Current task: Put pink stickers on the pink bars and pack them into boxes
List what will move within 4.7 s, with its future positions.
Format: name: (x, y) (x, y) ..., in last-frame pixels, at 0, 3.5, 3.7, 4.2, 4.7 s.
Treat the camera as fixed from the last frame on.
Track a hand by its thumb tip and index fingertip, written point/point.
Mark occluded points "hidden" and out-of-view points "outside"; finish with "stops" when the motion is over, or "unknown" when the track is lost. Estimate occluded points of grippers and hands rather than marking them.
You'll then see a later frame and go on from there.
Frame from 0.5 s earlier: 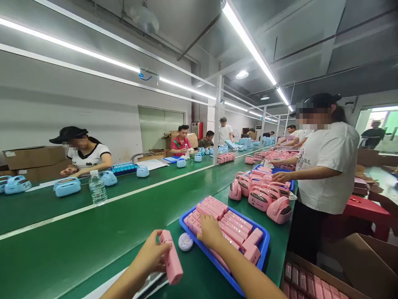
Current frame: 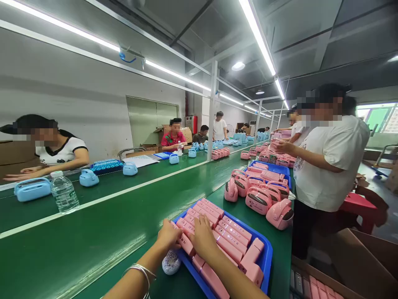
left hand: (180, 225)/(176, 223) outside unknown

